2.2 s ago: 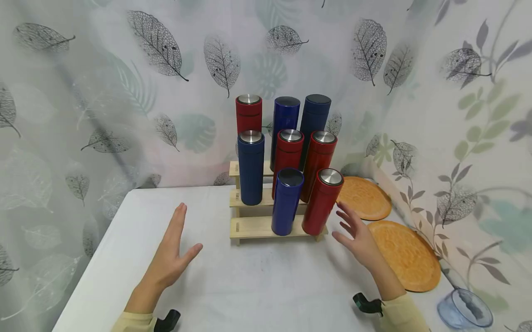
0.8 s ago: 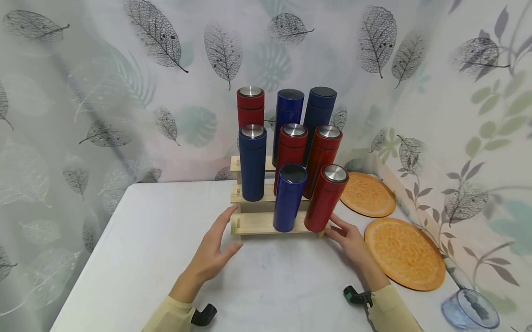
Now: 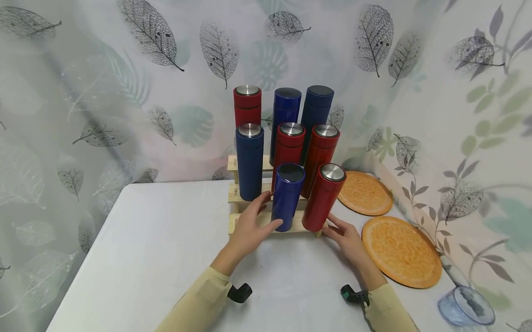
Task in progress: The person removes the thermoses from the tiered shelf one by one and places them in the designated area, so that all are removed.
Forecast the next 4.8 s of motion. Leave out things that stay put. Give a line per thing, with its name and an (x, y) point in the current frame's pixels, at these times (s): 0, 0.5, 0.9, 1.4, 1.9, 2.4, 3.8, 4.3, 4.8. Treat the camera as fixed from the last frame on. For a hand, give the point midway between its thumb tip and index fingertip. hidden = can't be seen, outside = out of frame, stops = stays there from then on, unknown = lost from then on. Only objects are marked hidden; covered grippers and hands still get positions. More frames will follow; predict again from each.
glossy blue thermos with dark lid: (286, 197) (286, 197) (286, 198) (286, 199) (280, 201) (277, 202) (216, 175) (205, 171) (205, 171)
left hand: (278, 206) (285, 205) (284, 204) (284, 205) (278, 209) (275, 210) (216, 186) (206, 180) (204, 179)

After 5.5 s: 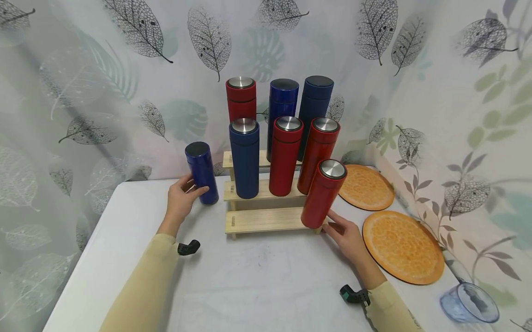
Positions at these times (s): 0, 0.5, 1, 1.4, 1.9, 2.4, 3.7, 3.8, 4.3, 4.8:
matte navy thermos with steel lid: (245, 159) (245, 159) (245, 159) (245, 159) (245, 159) (245, 159) (245, 162) (245, 162) (239, 161) (224, 165)
left hand: (203, 178) (204, 180) (204, 181) (190, 188) (214, 188) (240, 176) (248, 174) (248, 175) (242, 175) (227, 180)

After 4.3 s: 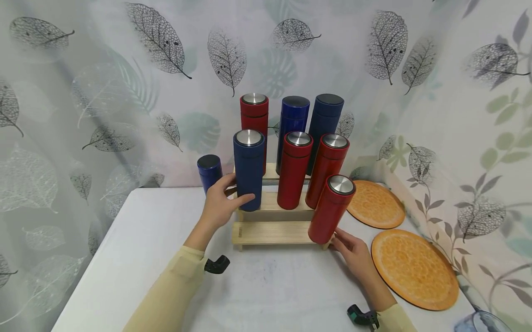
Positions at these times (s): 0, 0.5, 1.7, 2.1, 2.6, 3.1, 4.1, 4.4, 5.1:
matte navy thermos with steel lid: (249, 172) (235, 174) (202, 184) (188, 180) (179, 180) (175, 178) (180, 184) stops
left hand: (252, 185) (237, 189) (206, 196) (194, 193) (184, 190) (180, 188) (184, 192) stops

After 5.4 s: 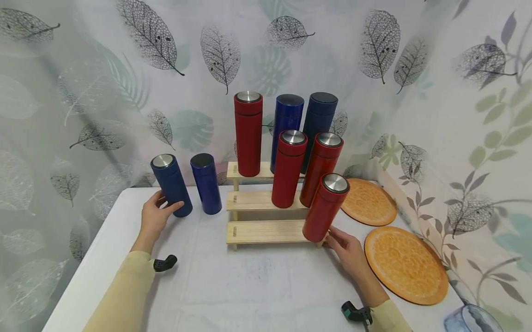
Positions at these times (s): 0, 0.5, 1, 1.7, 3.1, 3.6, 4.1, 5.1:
left hand: (176, 194) (174, 197) (174, 200) (228, 202) (313, 216) (320, 216) stops

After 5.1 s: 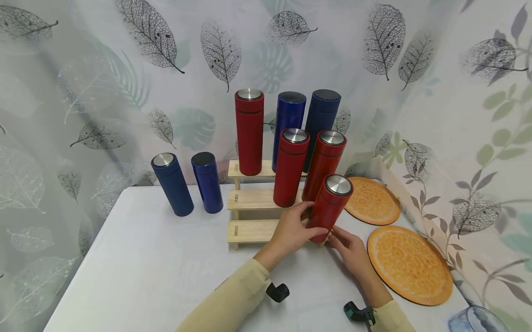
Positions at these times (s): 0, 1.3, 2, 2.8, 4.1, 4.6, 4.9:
red thermos with steel lid: (329, 209) (294, 212) (253, 215) (203, 210) (142, 192) (139, 188) (138, 186)
left hand: (326, 216) (295, 219) (252, 222) (205, 219) (145, 200) (142, 194) (140, 191)

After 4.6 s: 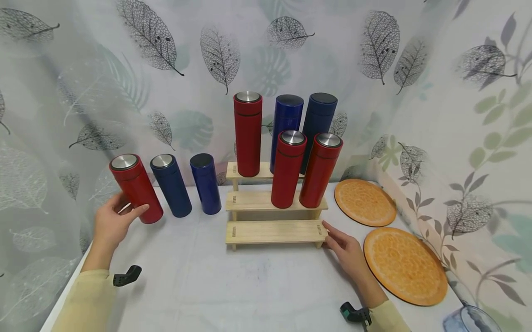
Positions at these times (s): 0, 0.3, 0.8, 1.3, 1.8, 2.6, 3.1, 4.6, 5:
left hand: (140, 195) (138, 192) (139, 194) (138, 193) (137, 193) (128, 192) (175, 197) (267, 185) (279, 180)

